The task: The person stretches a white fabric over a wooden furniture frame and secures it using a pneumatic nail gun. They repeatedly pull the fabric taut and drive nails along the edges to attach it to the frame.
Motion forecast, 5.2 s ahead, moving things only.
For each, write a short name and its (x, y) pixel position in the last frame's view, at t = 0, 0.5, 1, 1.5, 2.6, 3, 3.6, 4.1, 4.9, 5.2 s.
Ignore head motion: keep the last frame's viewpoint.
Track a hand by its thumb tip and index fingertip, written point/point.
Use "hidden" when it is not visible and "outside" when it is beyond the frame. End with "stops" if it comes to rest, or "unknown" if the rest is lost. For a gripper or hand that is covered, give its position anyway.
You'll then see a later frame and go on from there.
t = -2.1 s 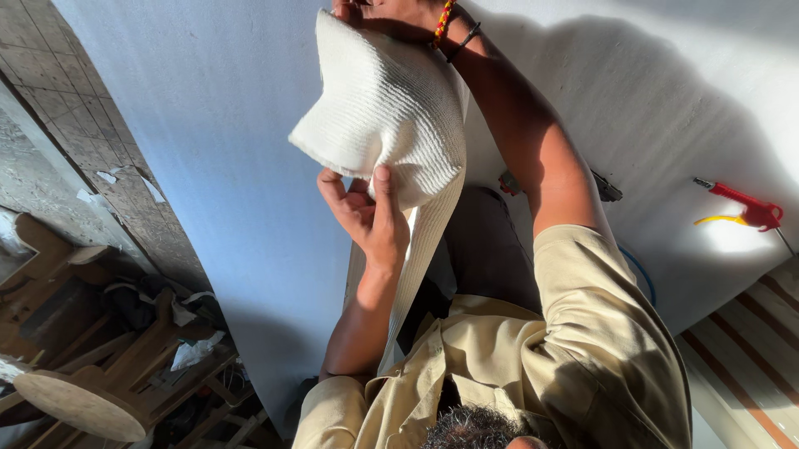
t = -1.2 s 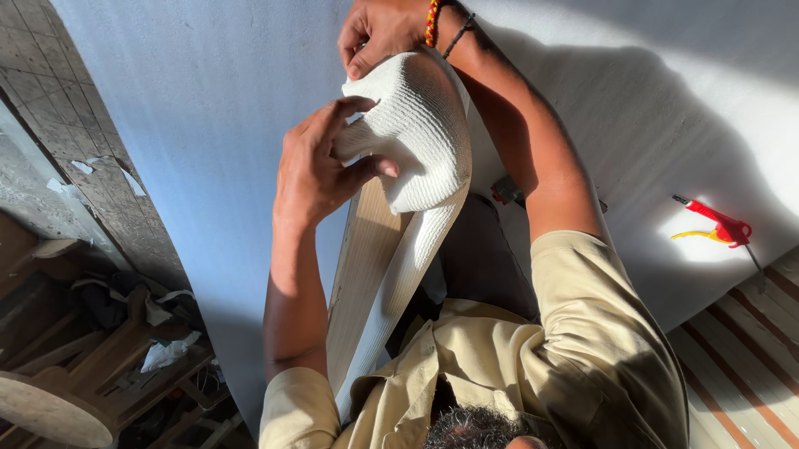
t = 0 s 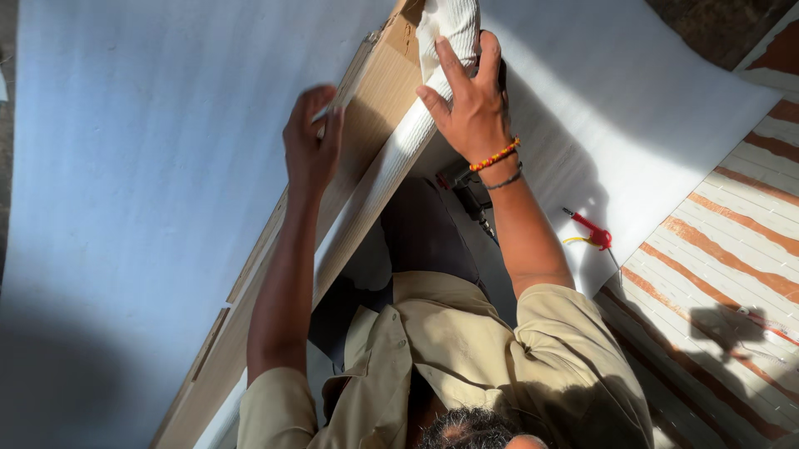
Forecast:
white ribbed fabric: (399, 156) (326, 253) (279, 322) (258, 364) (277, 306) (289, 320) (319, 316) (336, 298) (355, 273) (354, 270)
gray and red pneumatic nail gun: (468, 190) (468, 190) (468, 190) (468, 190) (468, 190) (493, 200) (488, 275) (558, 249) (519, 185) (515, 191)
left hand: (339, 111)/(334, 94) (315, 315)/(280, 309) (325, 302)/(280, 297) (324, 306)/(272, 296) (311, 335)/(254, 335) (330, 340)/(275, 331) (329, 341)/(309, 319) (323, 346)/(305, 309) (395, 202)/(388, 201) (394, 201)/(383, 202)
right hand: (421, 89)/(444, 37) (405, 47)/(428, 12) (462, 252)/(472, 239) (462, 259)/(462, 254) (455, 294)/(462, 267) (459, 201)/(464, 188) (485, 290)/(491, 268) (550, 274)/(560, 257) (516, 214)/(520, 193) (510, 216)/(513, 196)

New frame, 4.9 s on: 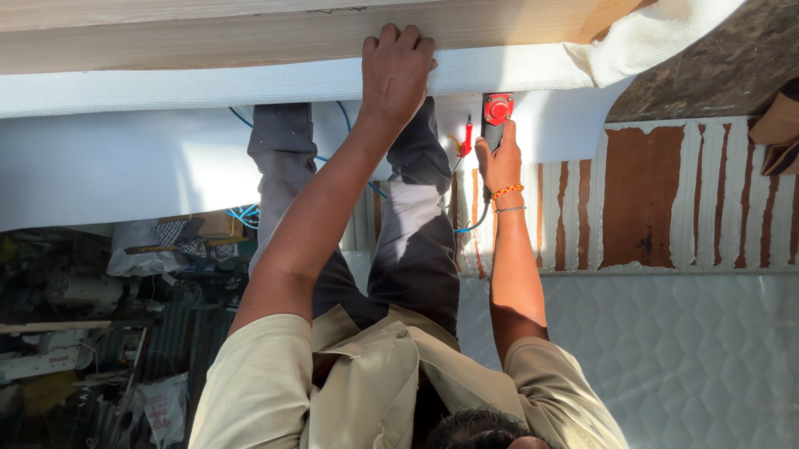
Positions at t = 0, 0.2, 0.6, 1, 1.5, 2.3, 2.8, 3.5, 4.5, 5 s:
white ribbed fabric: (343, 80) (347, 81) (353, 81) (357, 86) (358, 92) (365, 93) (369, 87) (330, 82) (382, 87) (394, 91)
gray and red pneumatic nail gun: (497, 120) (493, 124) (496, 126) (500, 151) (554, 170) (568, 139) (573, 151) (524, 160) (558, 68) (574, 72)
left hand: (430, 58)/(427, 50) (434, 61)/(425, 51) (424, 58)/(425, 53) (454, 63)/(444, 58) (459, 75)/(476, 62) (467, 68)/(491, 58) (459, 63)/(478, 47) (449, 57)/(483, 46) (485, 68)/(509, 45) (490, 73)/(514, 48)
right hand: (479, 139)/(494, 128) (477, 140)/(490, 128) (480, 148)/(495, 137) (483, 179)/(499, 166) (530, 202)/(556, 178) (544, 172)/(568, 146) (545, 181)/(573, 155) (500, 191)/(516, 176) (553, 84)/(558, 85) (574, 81)/(581, 86)

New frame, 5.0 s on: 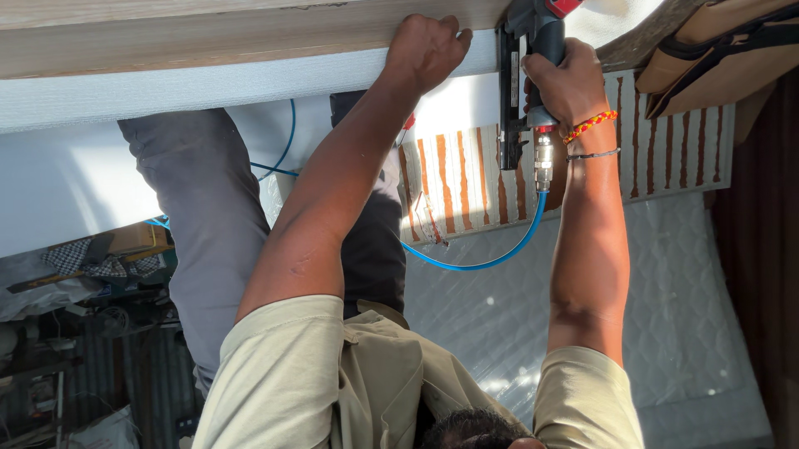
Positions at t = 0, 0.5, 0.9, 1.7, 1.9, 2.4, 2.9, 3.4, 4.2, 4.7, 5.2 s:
white ribbed fabric: (343, 72) (350, 71) (352, 71) (337, 72) (338, 72) (341, 71) (343, 68) (310, 73) (301, 79) (315, 78) (325, 77)
gray and red pneumatic nail gun: (531, 52) (528, 51) (510, 58) (503, 56) (501, 56) (496, 53) (481, 59) (482, 69) (479, 73) (477, 70) (470, 73)
left hand: (441, 49)/(461, 23) (443, 48)/(463, 24) (444, 47)/(459, 27) (432, 36)/(418, 41) (420, 31)/(415, 36) (422, 31)/(420, 35) (418, 35)/(420, 32) (374, 47)/(377, 49) (377, 59)/(377, 59) (413, 54)/(392, 52) (399, 39)/(396, 45)
right hand: (529, 60)/(533, 64) (523, 63)/(526, 67) (509, 65)/(514, 69) (498, 68)/(500, 72) (499, 69)/(499, 72) (495, 63)/(497, 68) (483, 69)/(486, 72) (478, 80)/(480, 83) (473, 96)/(477, 92) (471, 91)/(475, 90) (466, 88)/(469, 85)

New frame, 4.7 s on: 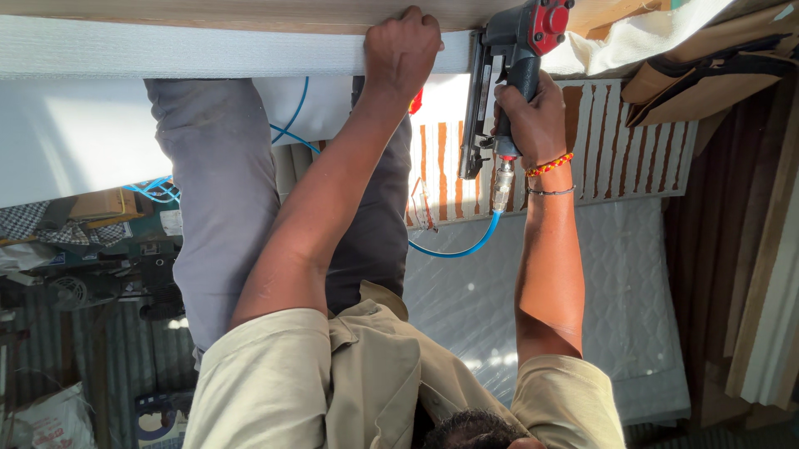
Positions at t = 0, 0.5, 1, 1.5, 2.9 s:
white ribbed fabric: (337, 55) (346, 55) (339, 51) (328, 47) (316, 50)
gray and red pneumatic nail gun: (509, 69) (501, 70) (495, 65) (494, 66) (449, 68)
left hand: (439, 42)/(419, 37) (425, 25)/(422, 31) (429, 23)/(423, 29) (429, 25)/(413, 25) (388, 29)/(393, 34)
right hand: (501, 88)/(504, 87) (497, 85)/(498, 82) (490, 75)/(493, 76) (487, 76)/(490, 76) (442, 75)/(449, 79)

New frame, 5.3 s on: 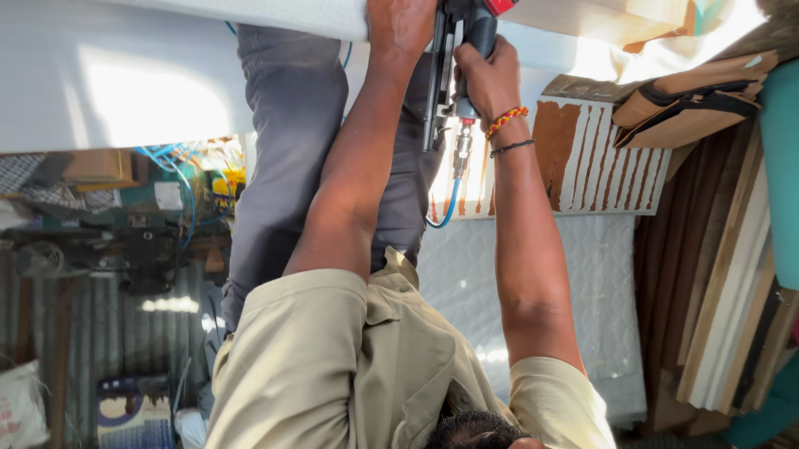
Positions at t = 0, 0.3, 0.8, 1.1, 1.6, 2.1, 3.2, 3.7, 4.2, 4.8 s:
white ribbed fabric: hidden (351, 15) (336, 10) (330, 15) (318, 12) (313, 14) (323, 18) (298, 9) (306, 15) (288, 8)
gray and red pneumatic nail gun: (464, 40) (542, 113) (502, 161) (433, 176) (427, 161) (475, 120) (452, 49) (460, 54) (438, 45) (428, 44)
right hand: (465, 48)/(469, 51) (535, 123)/(545, 111) (489, 178)/(488, 176) (419, 187)/(426, 181) (408, 182)/(420, 176) (448, 156)/(475, 132) (451, 53)/(453, 59) (457, 61)/(455, 67) (436, 49)/(437, 56) (426, 49)/(427, 57)

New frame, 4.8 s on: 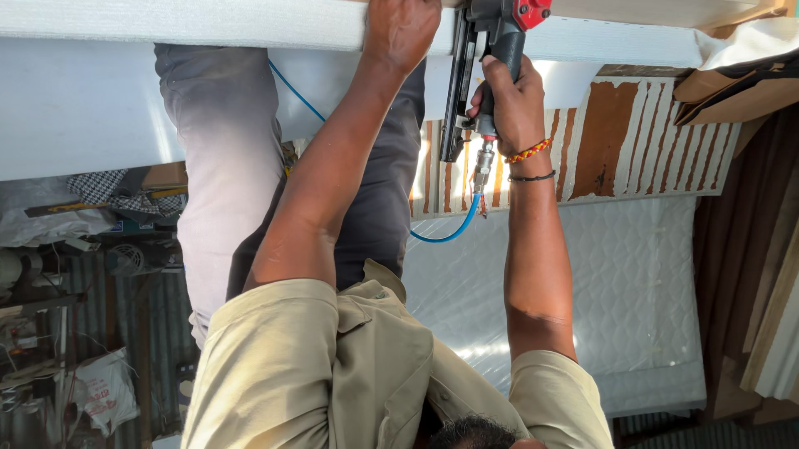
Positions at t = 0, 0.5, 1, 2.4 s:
white ribbed fabric: (346, 26) (346, 26) (330, 20) (453, 111)
gray and red pneumatic nail gun: (491, 52) (480, 49) (510, 64) (530, 139)
left hand: (420, 4)/(421, 7) (415, 8)/(417, 12) outside (468, 239)/(477, 192)
right hand: (490, 59)/(489, 64) (479, 52)/(481, 58) (503, 79)/(512, 72) (534, 128)/(507, 128)

